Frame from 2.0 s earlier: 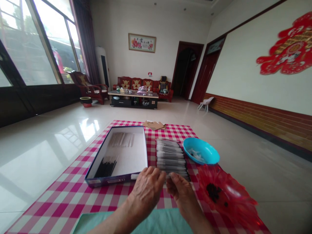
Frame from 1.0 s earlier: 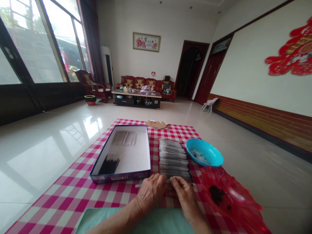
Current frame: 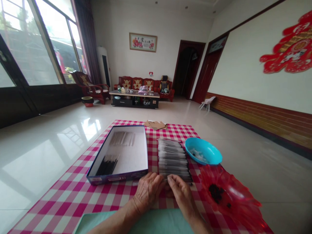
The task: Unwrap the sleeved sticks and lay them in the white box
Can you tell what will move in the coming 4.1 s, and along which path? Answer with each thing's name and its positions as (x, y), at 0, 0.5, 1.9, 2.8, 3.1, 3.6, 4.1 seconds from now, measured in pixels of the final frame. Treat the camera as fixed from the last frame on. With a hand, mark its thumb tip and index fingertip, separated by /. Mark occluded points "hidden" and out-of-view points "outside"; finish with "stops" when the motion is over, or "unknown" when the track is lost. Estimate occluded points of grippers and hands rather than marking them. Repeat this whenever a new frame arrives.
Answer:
translucent tube sleeve (pen barrel): (152, 181) (152, 181) (150, 184) (149, 184) (149, 186) (146, 186) (133, 186)
left hand: (163, 182)/(162, 184) (163, 182)/(163, 184) (162, 182)/(162, 185) (163, 184)/(167, 179) (164, 186)/(169, 177) (160, 187)/(161, 186) (152, 186)/(151, 189)
right hand: (170, 179)/(167, 179) (170, 179)/(167, 179) (181, 174)/(179, 171) (170, 182)/(166, 181) (171, 181)/(169, 181) (166, 183)/(166, 184) (170, 179)/(167, 177)

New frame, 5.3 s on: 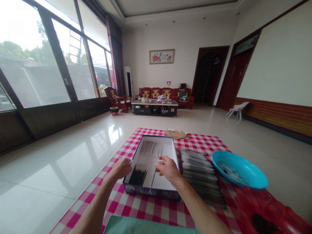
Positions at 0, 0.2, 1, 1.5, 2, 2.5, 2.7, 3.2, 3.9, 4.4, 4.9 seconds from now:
translucent tube sleeve (pen barrel): (125, 167) (122, 165) (123, 172) (158, 174) (170, 167) (182, 178) (179, 180) (179, 182) (182, 192) (180, 185) (186, 191)
small translucent cap: hidden hidden hidden (144, 174) (165, 158) (191, 176) (189, 177) (190, 177) (196, 179) (193, 175) (198, 176)
left hand: (129, 166)/(130, 169) (133, 161)/(131, 160) (139, 163)/(142, 159) (168, 179)/(172, 166) (170, 158)/(171, 155) (185, 179)/(185, 178) (184, 180)/(185, 179) (182, 180)/(183, 187) (192, 182)/(190, 190) (185, 182)/(187, 188) (193, 182)/(192, 192)

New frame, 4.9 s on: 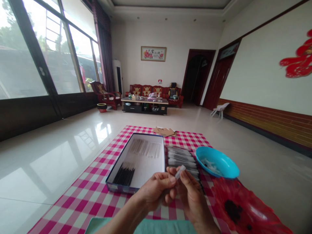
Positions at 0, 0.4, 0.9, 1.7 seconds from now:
translucent tube sleeve (pen barrel): (169, 187) (168, 182) (168, 184) (168, 179)
left hand: (176, 177)/(174, 187) (172, 180)/(174, 179) (175, 177)/(172, 186) (172, 181)/(174, 183)
right hand: (182, 172)/(176, 169) (178, 172)/(176, 169) (199, 161)/(195, 158) (214, 161)/(214, 161)

